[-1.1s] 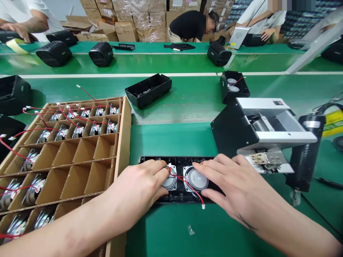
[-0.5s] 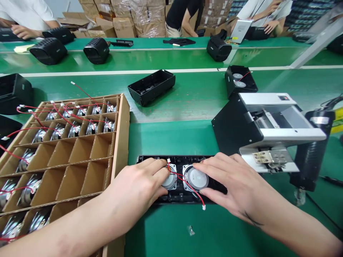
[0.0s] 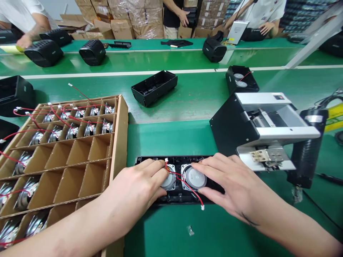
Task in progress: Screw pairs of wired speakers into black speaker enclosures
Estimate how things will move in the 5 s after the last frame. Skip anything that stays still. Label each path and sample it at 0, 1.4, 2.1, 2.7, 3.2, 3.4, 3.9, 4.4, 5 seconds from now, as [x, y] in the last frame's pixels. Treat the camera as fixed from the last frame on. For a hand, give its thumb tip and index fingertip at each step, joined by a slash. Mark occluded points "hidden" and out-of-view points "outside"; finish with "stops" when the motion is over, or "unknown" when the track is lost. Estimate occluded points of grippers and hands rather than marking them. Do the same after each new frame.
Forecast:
black electric screwdriver: [307, 150] outside hidden hidden hidden hidden outside outside hidden
black speaker enclosure: [178, 180] [190, 196] [191, 202] [194, 209] [196, 208] [196, 208] [194, 208] [194, 207] [192, 205]
round silver speaker with red wire: [195, 177] [209, 192] [212, 199] [213, 206] [213, 207] [214, 207] [215, 205] [215, 205] [212, 202]
round silver speaker with red wire: [166, 178] hidden [184, 198] [184, 201] [185, 201] [185, 201] [187, 201] [188, 201] hidden
left hand: [162, 189]/[164, 181] [185, 213]/[209, 192] [185, 217]/[215, 199] [189, 226]/[216, 208] [195, 236]/[214, 209] [195, 232]/[215, 207] [194, 226]/[218, 208] [196, 225]/[219, 206] [212, 210]/[214, 190]

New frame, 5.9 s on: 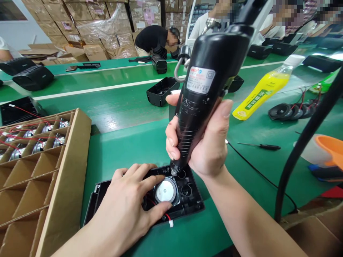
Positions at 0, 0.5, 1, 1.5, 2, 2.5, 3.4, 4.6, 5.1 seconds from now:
black electric screwdriver: [199, 96] [185, 113] [175, 136] hidden hidden hidden [146, 140] hidden hidden
black speaker enclosure: [146, 198] [145, 199] [147, 199] [145, 197] [161, 204] [162, 206] [164, 203] [163, 201] [168, 201]
round silver speaker with red wire: [166, 191] [165, 191] [165, 191] [164, 191] [176, 194] [174, 198] [174, 198] [174, 195] [184, 190]
round silver speaker with red wire: hidden hidden hidden [132, 202] [146, 202] [146, 205] [149, 203] [145, 200] [151, 201]
left hand: [165, 198]/[166, 180] [164, 200]/[166, 182] [162, 201]/[163, 185] [140, 228]/[155, 189] [143, 235]/[169, 197] [148, 243]/[169, 201] [149, 242]/[171, 198] [149, 241]/[168, 199] [141, 239]/[158, 191]
right hand: [246, 95]/[166, 101] [215, 116]/[157, 129] [204, 138]/[147, 143] unknown

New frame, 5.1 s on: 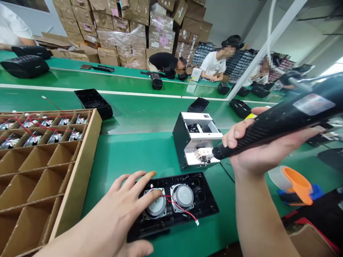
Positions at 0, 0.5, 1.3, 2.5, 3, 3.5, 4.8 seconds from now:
black electric screwdriver: [281, 120] [289, 135] [194, 145] [177, 156] [290, 120] [290, 132] [170, 149]
black speaker enclosure: [169, 204] [167, 204] [165, 203] [166, 204] [176, 198] [176, 199] [175, 205]
round silver speaker with red wire: [184, 196] [183, 196] [183, 197] [180, 204] [190, 194] [190, 195] [182, 205]
round silver speaker with red wire: [155, 202] [155, 202] [155, 202] [155, 203] [163, 198] [164, 199] [161, 204]
left hand: [143, 237]/[163, 193] [133, 241]/[157, 207] [136, 240]/[159, 205] [129, 235]/[157, 204] [143, 208]/[164, 199] [137, 205]/[161, 199] [145, 246]/[165, 201]
right hand: [331, 118]/[250, 112] outside/[273, 104] [217, 149]/[171, 136] [193, 166]/[154, 166] outside/[251, 114] outside/[251, 116] [194, 149]/[152, 138]

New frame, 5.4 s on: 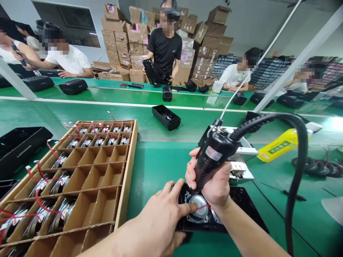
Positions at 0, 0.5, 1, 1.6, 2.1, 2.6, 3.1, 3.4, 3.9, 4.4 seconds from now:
black electric screwdriver: [211, 158] [207, 161] outside [321, 144] outside [300, 181] [280, 180] [280, 186] [285, 197] [339, 172]
black speaker enclosure: [214, 211] [213, 211] [186, 199] [183, 197] [186, 201] [186, 199] [187, 199] [188, 200] [188, 201] [186, 200]
round silver speaker with red wire: [219, 215] [207, 207] [199, 201] [197, 196] [199, 197] [198, 198] [198, 198] [199, 198] [199, 199] [198, 196]
round silver speaker with red wire: [198, 207] [198, 207] [173, 203] [175, 203] hidden hidden hidden hidden hidden hidden
left hand: [182, 242]/[201, 205] [181, 242]/[199, 206] [157, 195]/[174, 185] [188, 219]/[197, 190] [201, 223]/[207, 203] [191, 226]/[205, 205] [192, 227]/[204, 206] [195, 227]/[205, 206] [197, 228]/[207, 207] [182, 231]/[198, 197]
right hand: [230, 163]/[192, 155] [222, 166]/[185, 158] unknown

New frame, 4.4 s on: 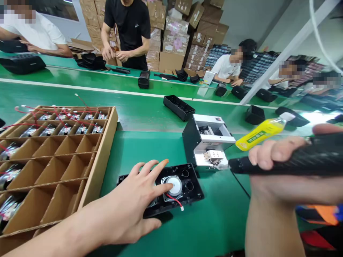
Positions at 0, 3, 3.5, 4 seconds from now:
black electric screwdriver: [300, 158] hidden hidden [286, 140]
left hand: [152, 222]/[173, 187] [155, 221]/[169, 190] [153, 225]/[168, 191] [123, 222]/[150, 190]

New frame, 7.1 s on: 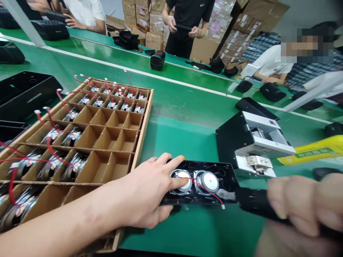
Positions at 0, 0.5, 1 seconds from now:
left hand: [168, 209]/[187, 183] [162, 201]/[189, 177] [156, 200]/[186, 180]

